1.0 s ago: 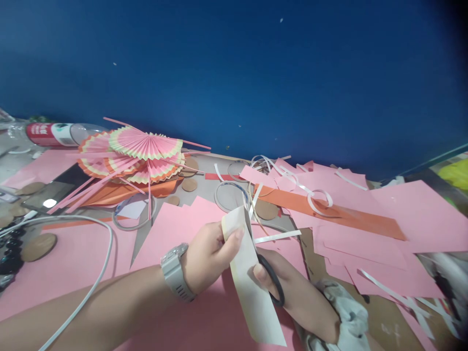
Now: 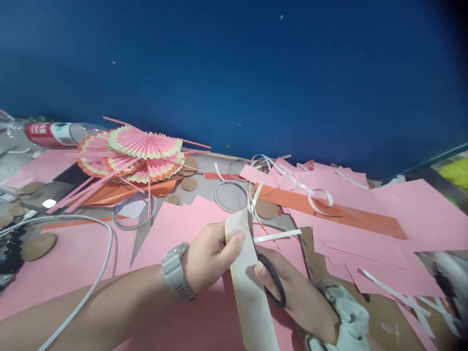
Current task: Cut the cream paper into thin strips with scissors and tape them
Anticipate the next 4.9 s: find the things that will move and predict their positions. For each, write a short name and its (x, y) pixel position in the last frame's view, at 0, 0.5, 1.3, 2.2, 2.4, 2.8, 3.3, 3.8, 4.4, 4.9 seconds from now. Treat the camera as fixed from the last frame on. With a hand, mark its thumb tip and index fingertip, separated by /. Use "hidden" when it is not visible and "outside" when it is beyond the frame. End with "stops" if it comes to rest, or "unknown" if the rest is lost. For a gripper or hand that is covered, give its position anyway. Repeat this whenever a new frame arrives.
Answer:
cream paper strip: (250, 285) (248, 283) (250, 286) (252, 288) (252, 289) (253, 290) (252, 291) (251, 291) (253, 290) (258, 235)
black-handled scissors: (257, 253) (256, 255) (257, 255) (257, 254) (257, 254) (257, 253) (257, 253) (257, 252) (274, 243) (300, 228)
left hand: (244, 231)/(239, 255) (241, 228)/(239, 248) (236, 220)/(232, 243) (238, 223)/(232, 244) (239, 224)/(232, 244) (240, 226)/(231, 246) (240, 228)/(233, 249) (241, 230)/(232, 249) (237, 220)/(234, 243) (262, 254)/(255, 263)
right hand: (248, 262)/(229, 258) (245, 262)/(236, 273) (246, 264)/(245, 277) (245, 266)/(239, 276) (247, 262)/(238, 274) (248, 263)/(237, 272) (248, 260)/(239, 273) (247, 259)/(237, 271) (253, 249)/(245, 245) (266, 228)/(268, 237)

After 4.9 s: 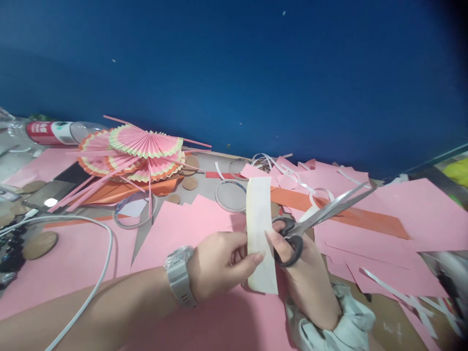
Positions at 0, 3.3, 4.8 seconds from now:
cream paper strip: (260, 234) (214, 179) (217, 178)
black-handled scissors: (301, 227) (255, 256) (255, 252)
left hand: (263, 254)/(256, 262) (237, 219)/(239, 234) (234, 220)/(240, 234)
right hand: (267, 227)/(269, 236) (246, 268)/(240, 261) (253, 275)/(251, 285)

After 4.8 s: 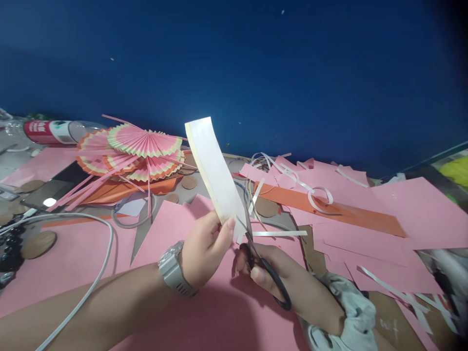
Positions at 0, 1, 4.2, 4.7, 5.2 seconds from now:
cream paper strip: (216, 177) (215, 179) (224, 185) stops
left hand: (232, 218)/(239, 233) (234, 217)/(237, 234) (241, 224)/(237, 247) (244, 224)/(240, 251) (243, 220)/(243, 241)

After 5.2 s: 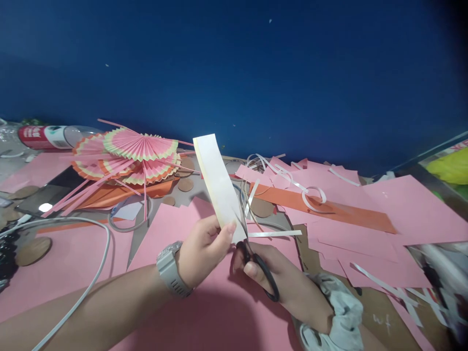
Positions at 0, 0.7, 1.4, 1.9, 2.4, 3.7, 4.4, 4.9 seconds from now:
cream paper strip: (219, 187) (221, 189) (224, 192) (225, 193) (226, 194) (230, 196) (230, 198) (222, 202)
left hand: (237, 221)/(237, 242) (234, 220)/(232, 241) (239, 222)/(238, 246) (239, 223)/(242, 243) (241, 225)/(241, 250) (242, 227)/(237, 255) (243, 230)/(239, 255) (230, 217)/(231, 237)
right hand: (242, 260)/(240, 274) (241, 255)/(244, 273) (241, 255)/(240, 275) (239, 254)/(238, 273) (240, 253)/(236, 272) stops

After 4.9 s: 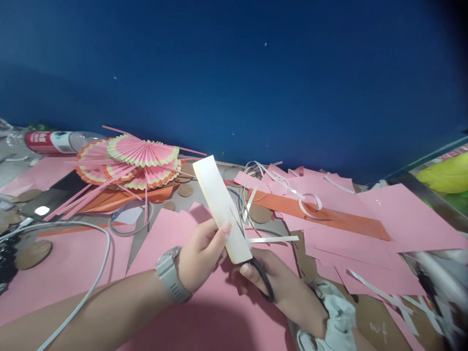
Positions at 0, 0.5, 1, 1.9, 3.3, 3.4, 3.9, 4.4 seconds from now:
cream paper strip: (222, 208) (223, 211) (225, 212) (228, 218) (229, 218) (229, 218) (227, 222) (226, 220)
left hand: (228, 223)/(229, 243) (230, 224)/(232, 245) (232, 224)/(234, 246) (237, 233)/(239, 253) (238, 230)/(243, 254) (238, 230)/(243, 255) (229, 219)/(231, 237) (230, 221)/(236, 235)
right hand: (238, 262)/(232, 275) (236, 264)/(230, 275) (236, 262)/(235, 276) (243, 271)/(239, 280) (238, 262)/(238, 277) (238, 262)/(238, 276) (235, 264)/(240, 280) (237, 263)/(238, 281)

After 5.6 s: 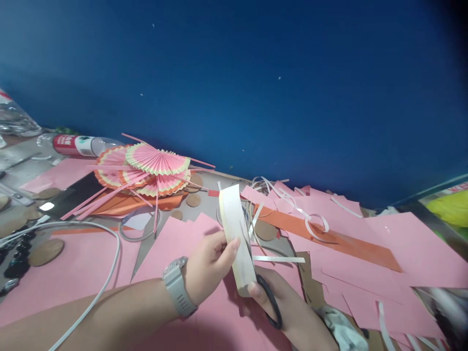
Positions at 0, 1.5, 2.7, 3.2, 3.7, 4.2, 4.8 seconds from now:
cream paper strip: (236, 239) (239, 244) (242, 247) (242, 247) (243, 249) (238, 260) (239, 260)
left hand: (239, 238)/(243, 252) (243, 242)/(245, 260) (248, 245)/(252, 264) (247, 245)/(252, 267) (248, 247)/(255, 266) (238, 239)/(236, 261) (239, 240)/(237, 263)
right hand: (243, 278)/(241, 301) (245, 280)/(246, 302) (243, 279)/(248, 295) (242, 279)/(246, 295) (243, 276)/(243, 291) (241, 285)/(247, 303) (240, 286)/(252, 303)

